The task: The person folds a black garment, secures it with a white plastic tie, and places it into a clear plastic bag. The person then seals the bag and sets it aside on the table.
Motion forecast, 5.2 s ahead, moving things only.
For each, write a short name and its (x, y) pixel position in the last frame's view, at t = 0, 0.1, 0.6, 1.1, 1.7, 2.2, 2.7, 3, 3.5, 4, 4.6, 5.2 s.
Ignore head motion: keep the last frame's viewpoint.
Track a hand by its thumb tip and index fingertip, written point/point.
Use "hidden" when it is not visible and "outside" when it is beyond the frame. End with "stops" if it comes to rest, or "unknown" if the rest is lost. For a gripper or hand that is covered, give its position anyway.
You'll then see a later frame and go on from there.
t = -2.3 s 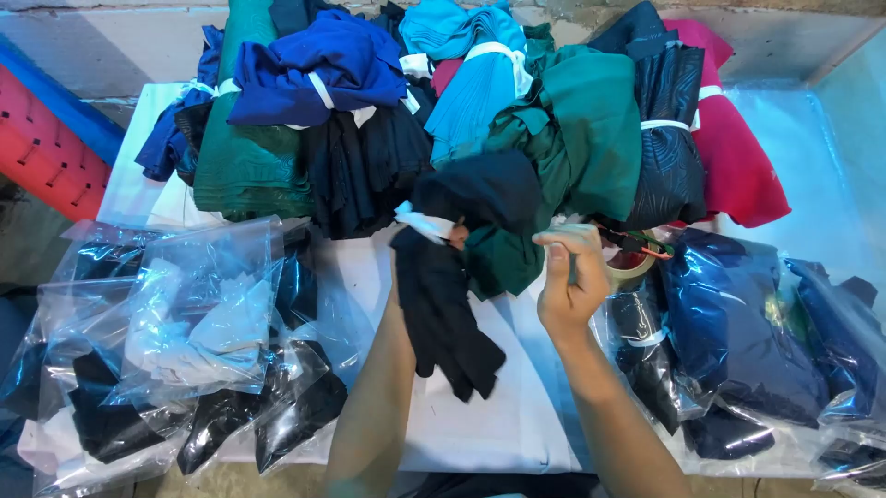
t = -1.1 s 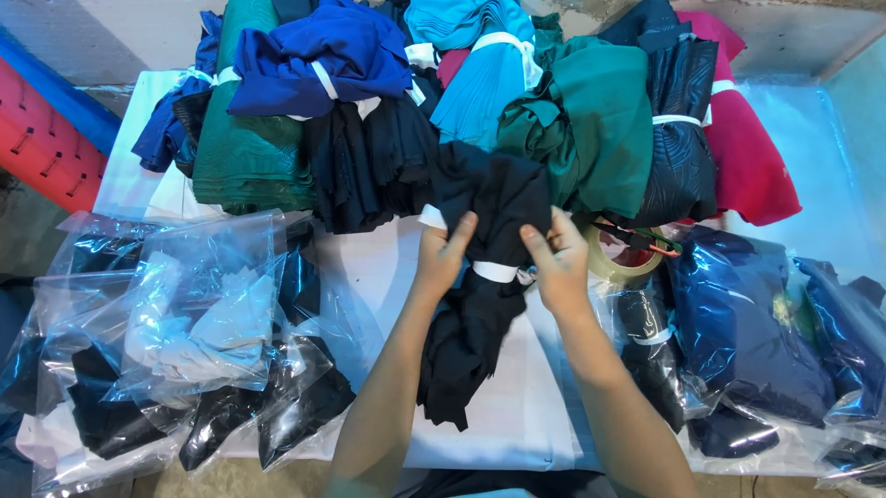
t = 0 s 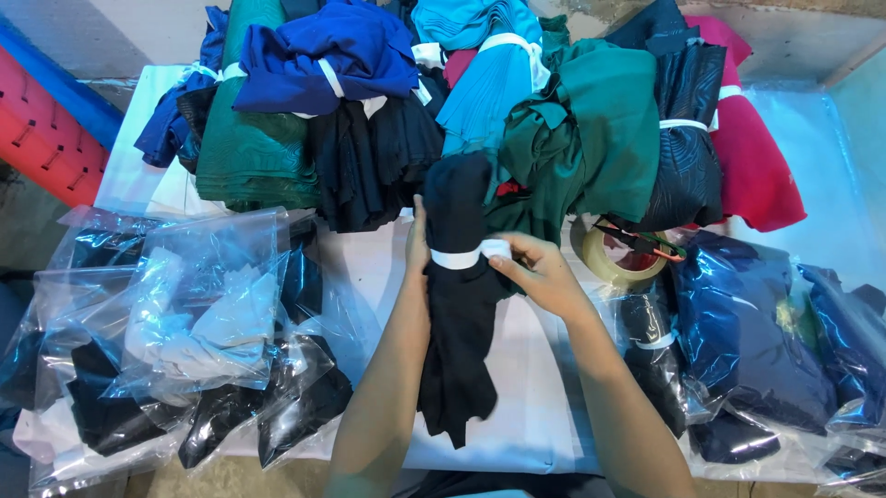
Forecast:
black fabric bundle with white tie: (461, 284) (464, 284) (499, 264) (488, 266) (513, 276) (520, 275) (517, 279) (517, 285) (512, 281) (520, 273) (521, 270) (504, 263)
left hand: (429, 215)/(417, 194) (436, 223)/(430, 195) (505, 252)/(496, 203) (504, 250)/(510, 239) (507, 257)/(515, 262) (502, 257)/(512, 276) (524, 270)/(536, 274) (509, 295)/(518, 277) (542, 279)/(530, 254) (490, 222)/(535, 258) (500, 272)/(506, 249) (487, 210)/(491, 224)
right hand: (491, 255)/(485, 245) (506, 242)/(500, 256) (526, 240)/(518, 243) (541, 224)/(516, 236) (547, 210)/(576, 175) (569, 211)/(595, 176) (555, 214)/(574, 177) (555, 220)/(573, 183) (543, 220)/(576, 187) (564, 209)/(599, 189) (567, 206)/(606, 188) (519, 233)/(529, 243)

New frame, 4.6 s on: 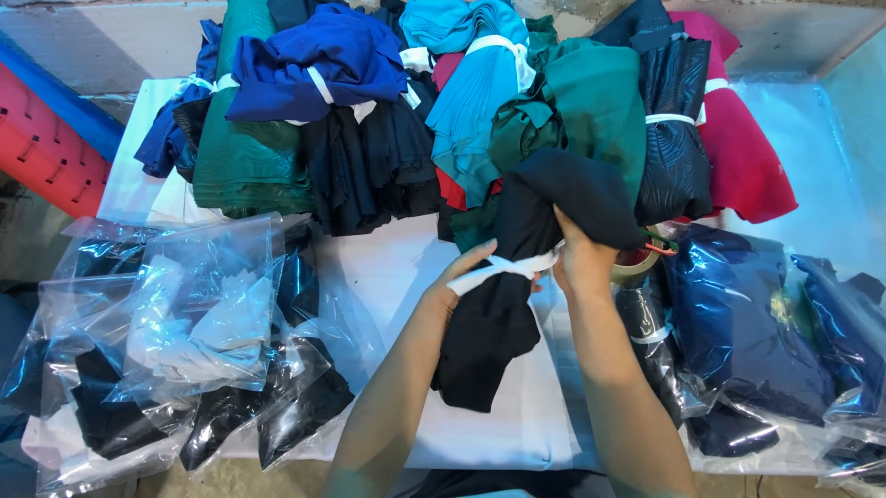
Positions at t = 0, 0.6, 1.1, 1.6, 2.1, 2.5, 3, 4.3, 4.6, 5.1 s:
black fabric bundle with white tie: (515, 274) (496, 267) (488, 265) (488, 264) (482, 264) (488, 269) (487, 269) (493, 251) (491, 255) (492, 262)
left hand: (495, 277)/(500, 254) (477, 216)/(482, 229) (463, 228)/(448, 256) (464, 210)/(439, 251) (463, 197)/(442, 242) (459, 212)/(454, 250) (447, 186)/(446, 230) (501, 202)/(516, 206) (525, 232)/(537, 208) (508, 211)/(523, 219)
right hand: (557, 210)/(595, 191) (511, 238)/(521, 247) (501, 234)/(509, 236) (508, 238)/(527, 242) (500, 250)/(506, 234) (506, 242)/(513, 257) (501, 257)/(521, 272) (544, 225)/(532, 233) (548, 219)/(532, 217) (529, 201)/(518, 168)

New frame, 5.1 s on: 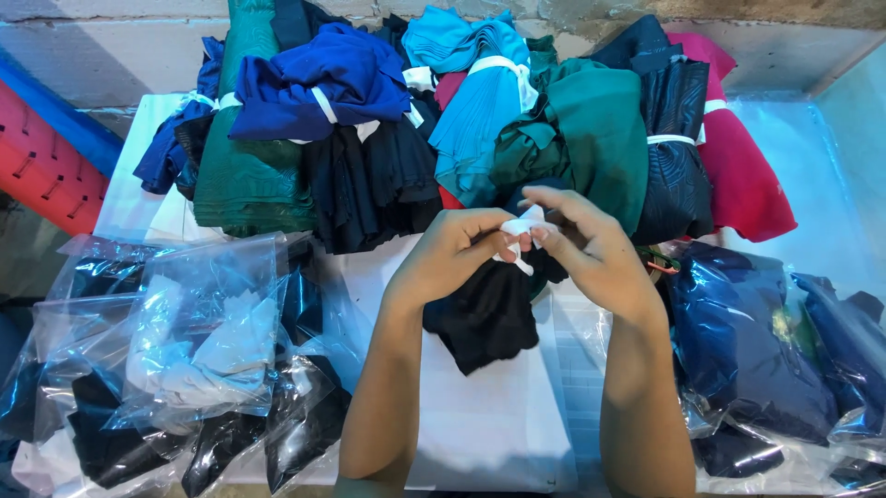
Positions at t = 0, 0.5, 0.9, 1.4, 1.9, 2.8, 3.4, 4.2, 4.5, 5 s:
black fabric bundle with white tie: (498, 284) (537, 292) (509, 292) (506, 301) (539, 288) (566, 314) (569, 299) (567, 310) (560, 312) (552, 294)
left hand: (514, 233)/(530, 241) (530, 204)/(548, 222) (522, 234)/(533, 233) (516, 228)/(526, 222) (553, 231)/(571, 211) (581, 283)/(581, 259) (559, 239)/(558, 252) (572, 270)/(573, 266) (569, 268)/(567, 275) (541, 235)/(546, 239)
right hand: (535, 223)/(524, 189) (538, 256)/(531, 226) (517, 272)/(513, 249) (493, 256)/(475, 250) (541, 239)/(538, 243) (568, 254)/(594, 273) (598, 249)/(597, 256) (566, 238)/(556, 235) (559, 249)/(551, 241) (563, 249)/(553, 247)

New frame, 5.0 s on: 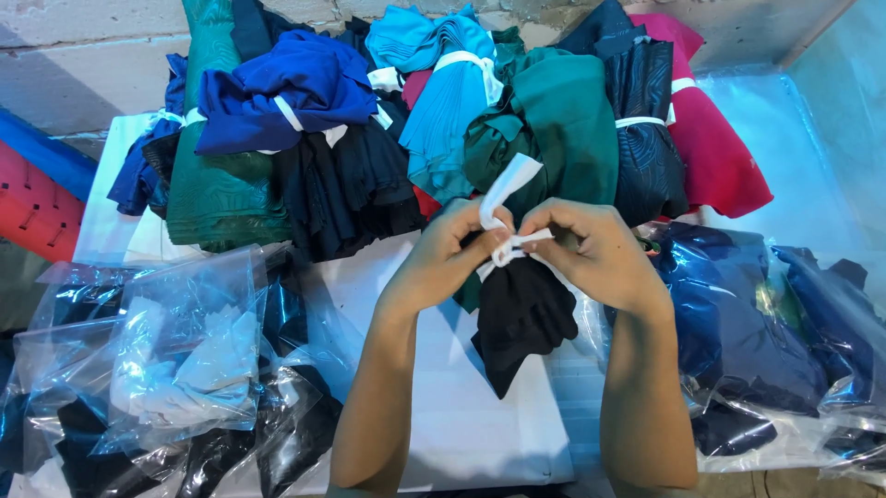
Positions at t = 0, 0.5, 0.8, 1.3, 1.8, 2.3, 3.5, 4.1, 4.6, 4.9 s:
black fabric bundle with white tie: (522, 288) (501, 285) (508, 283) (513, 286) (509, 286) (514, 275) (497, 264) (507, 258) (485, 263) (487, 265)
left hand: (505, 229)/(512, 233) (505, 223)/(495, 242) (522, 226)/(502, 245) (520, 225)/(513, 235) (516, 227)/(510, 236) (504, 207)/(501, 216) (492, 204)/(498, 214) (512, 201)/(508, 224) (499, 205)/(469, 214) (513, 215)/(483, 223)
right hand: (530, 242)/(519, 240) (518, 249)/(499, 223) (528, 243)/(514, 241) (535, 236)/(528, 242) (537, 237)/(535, 243) (537, 218)/(517, 231) (512, 190)/(499, 187) (525, 191)/(503, 196) (511, 216)/(501, 211) (527, 214)/(516, 227)

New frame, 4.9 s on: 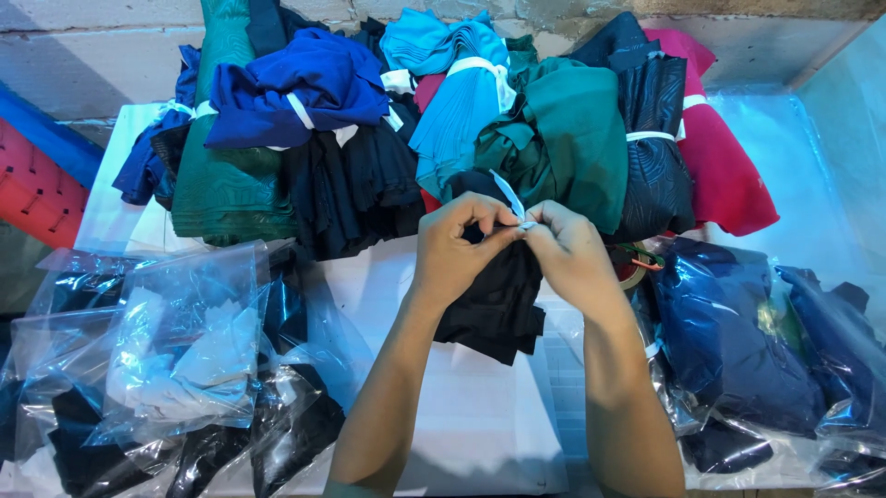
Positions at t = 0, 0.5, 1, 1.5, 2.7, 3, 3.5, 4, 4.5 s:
black fabric bundle with white tie: (493, 274) (484, 273) (494, 272) (484, 260) (476, 260) (481, 260) (474, 269) (487, 257) (517, 258)
left hand: (522, 225)/(492, 232) (515, 235)/(490, 240) (510, 219)/(515, 212) (509, 220)/(517, 213) (481, 228)/(470, 222) (482, 223)/(471, 227) (467, 246)/(446, 266) (496, 210)/(490, 215) (505, 215)/(492, 256)
right hand: (535, 224)/(523, 236) (521, 232)/(516, 246) (520, 215)/(509, 219) (526, 215)/(514, 207) (515, 200)/(496, 190) (513, 199)/(498, 187) (511, 205)/(493, 198) (543, 197)/(529, 185) (579, 186)/(568, 173)

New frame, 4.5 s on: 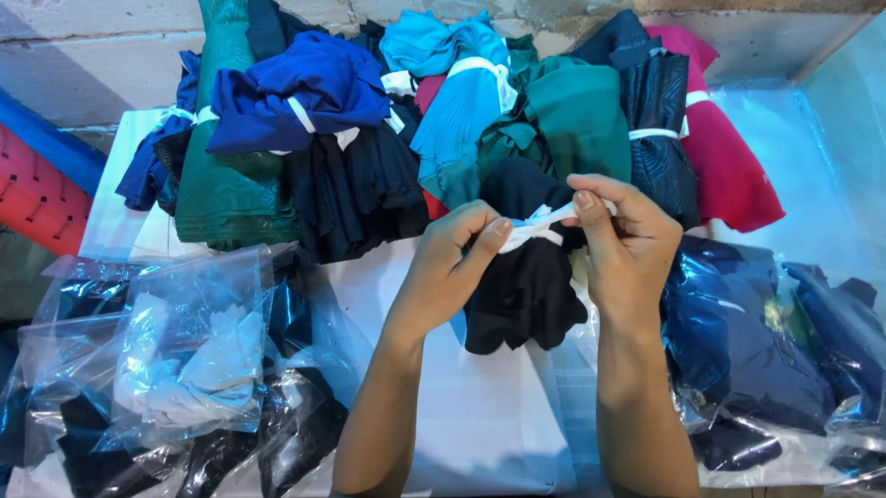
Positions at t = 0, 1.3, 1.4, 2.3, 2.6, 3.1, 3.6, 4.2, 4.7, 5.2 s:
black fabric bundle with white tie: (523, 260) (515, 276) (518, 276) (510, 278) (513, 276) (499, 272) (512, 275) (521, 280) (506, 264) (500, 276)
left hand: (511, 217)/(497, 259) (522, 240)/(497, 228) (538, 267)/(506, 262) (557, 265)/(557, 237) (549, 255)/(553, 246) (530, 242)/(536, 231) (548, 244)/(559, 240) (534, 240)/(556, 229) (516, 224)/(523, 203) (528, 212)/(507, 198)
right hand: (584, 187)/(573, 174) (551, 233)/(528, 209) (553, 225)/(535, 201) (554, 236)/(553, 232) (580, 233)/(579, 235) (571, 233)/(575, 230) (576, 221)/(584, 214) (594, 245)/(588, 222) (557, 226)/(564, 181) (547, 250)/(559, 222)

